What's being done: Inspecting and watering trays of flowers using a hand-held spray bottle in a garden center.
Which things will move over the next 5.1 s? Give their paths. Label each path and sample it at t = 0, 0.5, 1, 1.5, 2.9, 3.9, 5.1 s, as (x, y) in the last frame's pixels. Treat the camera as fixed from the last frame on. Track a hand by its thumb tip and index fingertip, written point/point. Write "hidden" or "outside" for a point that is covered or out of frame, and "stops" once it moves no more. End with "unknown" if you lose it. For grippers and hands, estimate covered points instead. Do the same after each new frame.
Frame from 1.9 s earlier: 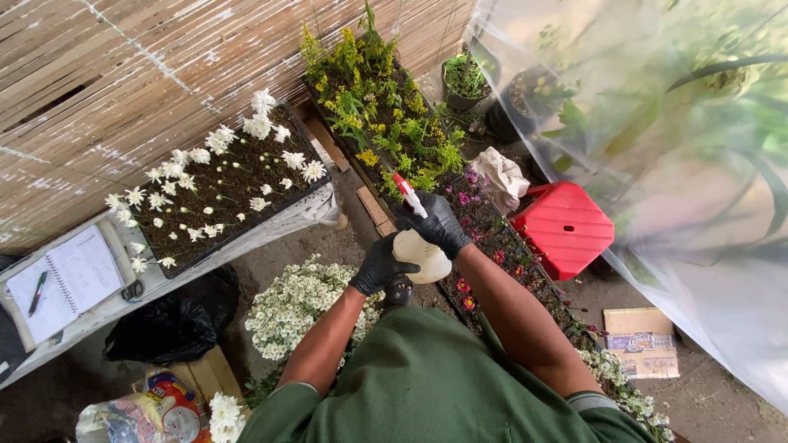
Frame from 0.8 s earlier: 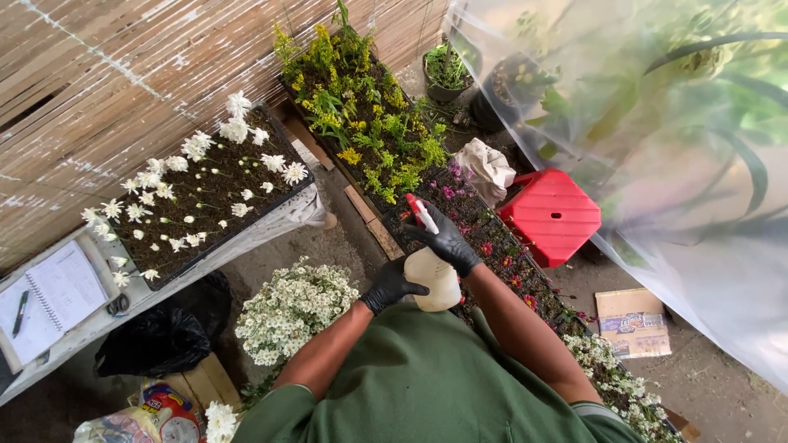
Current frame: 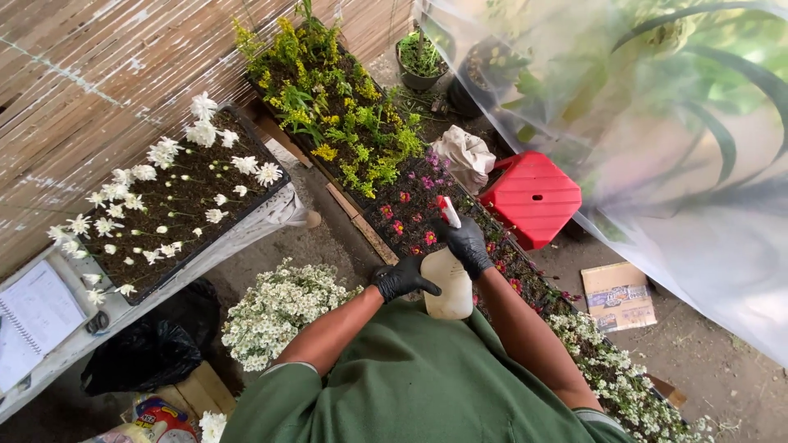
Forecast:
white spray bottle with red nozzle: (447, 276) (437, 261) (415, 241) (420, 250) (384, 282) (375, 274) (356, 267)
left hand: (443, 297)/(443, 262) (432, 281)/(427, 247) (416, 263)/(407, 227) (420, 271)/(411, 238) (392, 301)/(371, 265) (383, 293)/(365, 260) (364, 286)/(346, 256)
right hand: (429, 224)/(438, 231) (420, 220)/(434, 182) (396, 197)/(411, 162) (400, 199)/(414, 171) (353, 259)/(357, 252) (332, 244)/(327, 208) (308, 242)/(320, 241)

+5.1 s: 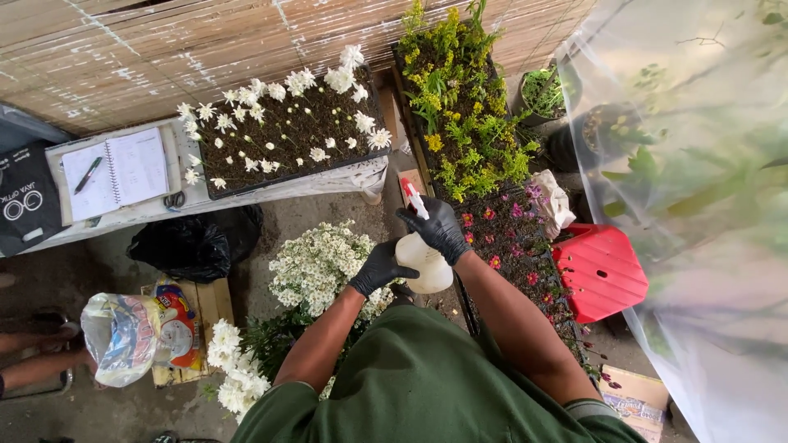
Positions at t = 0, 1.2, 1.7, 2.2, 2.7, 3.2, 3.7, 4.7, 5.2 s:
white spray bottle with red nozzle: (424, 257) (413, 262) (405, 272) (383, 283) (366, 283) (364, 284) (357, 280) (352, 273) (353, 275)
left hand: (420, 278)/(413, 244) (413, 282)/(398, 249) (407, 291)/(390, 260) (393, 298)/(370, 271) (378, 299)/(356, 273) (373, 301)/(352, 273) (365, 298)/(344, 269) stops
right hand: (397, 215)/(407, 219) (383, 227)/(390, 223) (368, 244)/(373, 229) (341, 261)/(337, 225) (321, 261)/(327, 252) (316, 260)/(323, 250) (311, 256)/(310, 231) (309, 243)/(304, 200) (309, 243)/(306, 200)

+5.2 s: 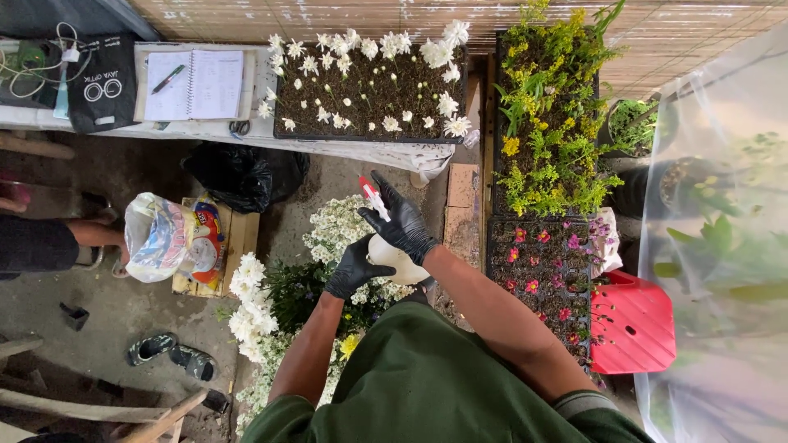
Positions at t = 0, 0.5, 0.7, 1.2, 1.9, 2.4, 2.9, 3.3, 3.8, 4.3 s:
white spray bottle with red nozzle: (393, 255) (399, 255) (402, 258) (413, 254) (447, 268) (453, 257) (453, 252) (435, 247) (426, 255) (406, 257)
left hand: (396, 275)/(385, 241) (402, 275)/(391, 241) (404, 275)/(397, 242) (412, 272)/(408, 240) (437, 285)/(444, 251) (444, 275)/(451, 240) (446, 271)/(447, 232) (431, 266)/(429, 230) (424, 273)/(418, 238) (405, 272)/(399, 243)
right hand: (362, 211)/(372, 169) (370, 209)/(383, 169) (370, 207)/(386, 167) (392, 201)/(407, 165) (437, 213)/(447, 211) (448, 205)/(457, 214) (436, 199)/(448, 200) (419, 196)/(430, 196) (395, 212)/(407, 202) (374, 213)/(387, 213)

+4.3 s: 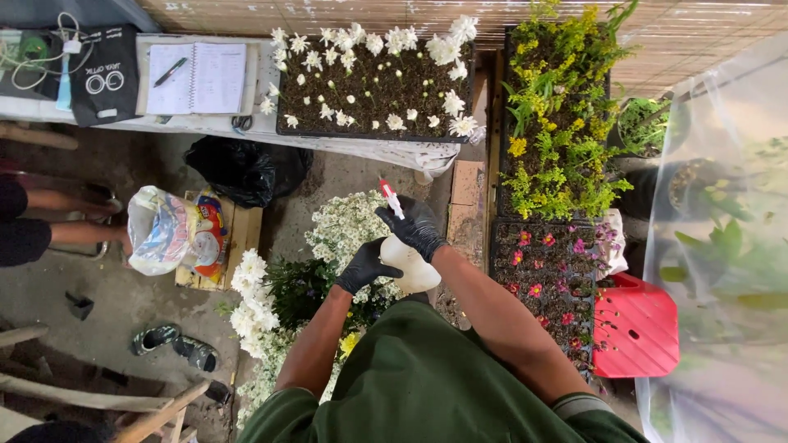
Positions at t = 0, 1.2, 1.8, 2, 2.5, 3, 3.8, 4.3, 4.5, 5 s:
white spray bottle with red nozzle: (406, 258) (378, 245) (373, 239) (370, 238) (369, 239) (369, 244) (372, 254) (386, 250) stops
left hand: (405, 274)/(400, 243) (374, 263)/(369, 229) (368, 258)/(364, 223) (366, 257)/(361, 221) (366, 257)/(360, 220) (364, 262)/(358, 227) (363, 270)/(361, 234) (378, 271)/(376, 233) (379, 274)/(378, 236) (377, 268)/(373, 230)
right hand: (375, 214)/(388, 215) (340, 195)/(354, 195) (340, 188)/(357, 140) (331, 188)/(349, 139) (333, 194)/(349, 145) (335, 198)/(348, 152) (337, 202)/(355, 159) (353, 217)/(368, 173) (356, 217)/(367, 208) (351, 214)/(365, 208)

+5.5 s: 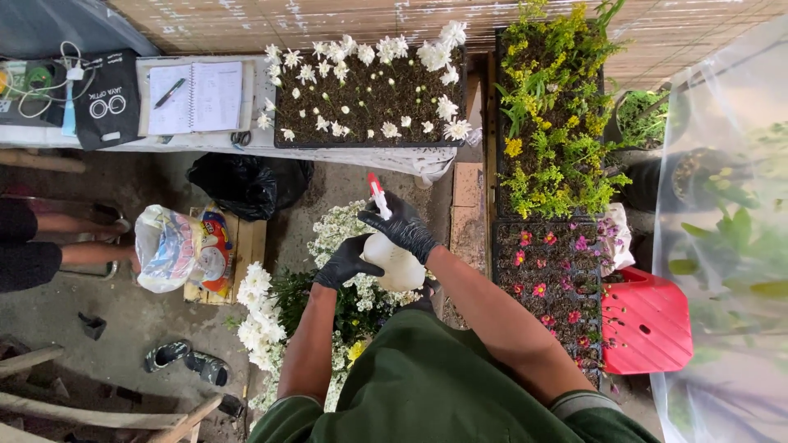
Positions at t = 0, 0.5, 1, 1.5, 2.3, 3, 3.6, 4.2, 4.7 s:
white spray bottle with red nozzle: (393, 257) (406, 258) (417, 262) (440, 271) (462, 280) (467, 304) stops
left hand: (387, 276)/(385, 239) (399, 277)/(400, 240) (412, 279)/(412, 243) (435, 291)/(434, 251) (447, 300)/(451, 267) (484, 299)/(463, 246) (487, 299)/(473, 272) (488, 292)/(475, 251) (490, 299)/(480, 272)
right hand: (356, 219)/(373, 213) (382, 219)/(395, 210) (401, 217)/(411, 224) (425, 237)/(454, 198) (447, 309)/(485, 260) (446, 329)/(479, 283) (450, 331)/(478, 282) (441, 322)/(474, 284) (441, 322)/(473, 287)

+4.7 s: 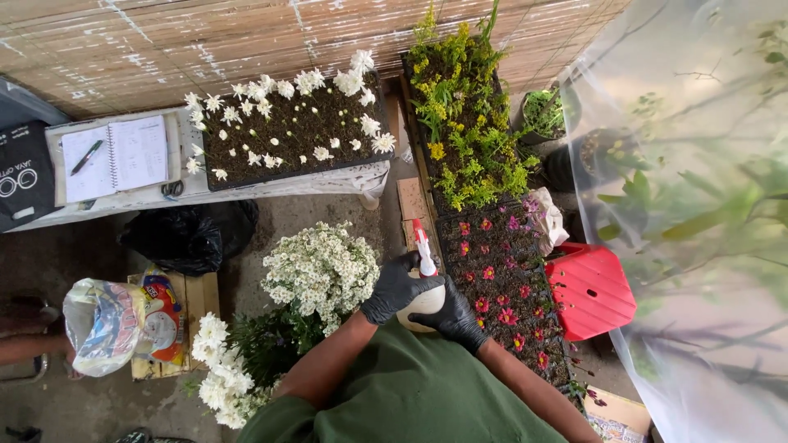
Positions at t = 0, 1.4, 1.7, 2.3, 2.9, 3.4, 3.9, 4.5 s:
white spray bottle with red nozzle: (424, 297) (413, 298) (414, 299) (416, 297) (397, 293) (393, 289) (399, 278) (415, 286)
left hand: (443, 284)/(431, 262) (427, 284)/(408, 256) (432, 282)/(416, 259) (432, 282)/(421, 261) (407, 276)/(392, 259) (405, 271)/(384, 246) (403, 315)/(389, 266) (415, 315)/(404, 276)
right hand: (404, 317)/(428, 279) (395, 322)/(409, 277) (401, 321)/(414, 277) (402, 318)/(418, 276) (395, 314)/(401, 273) (390, 307)/(394, 268) (398, 304)/(407, 264) (394, 256)/(398, 230)

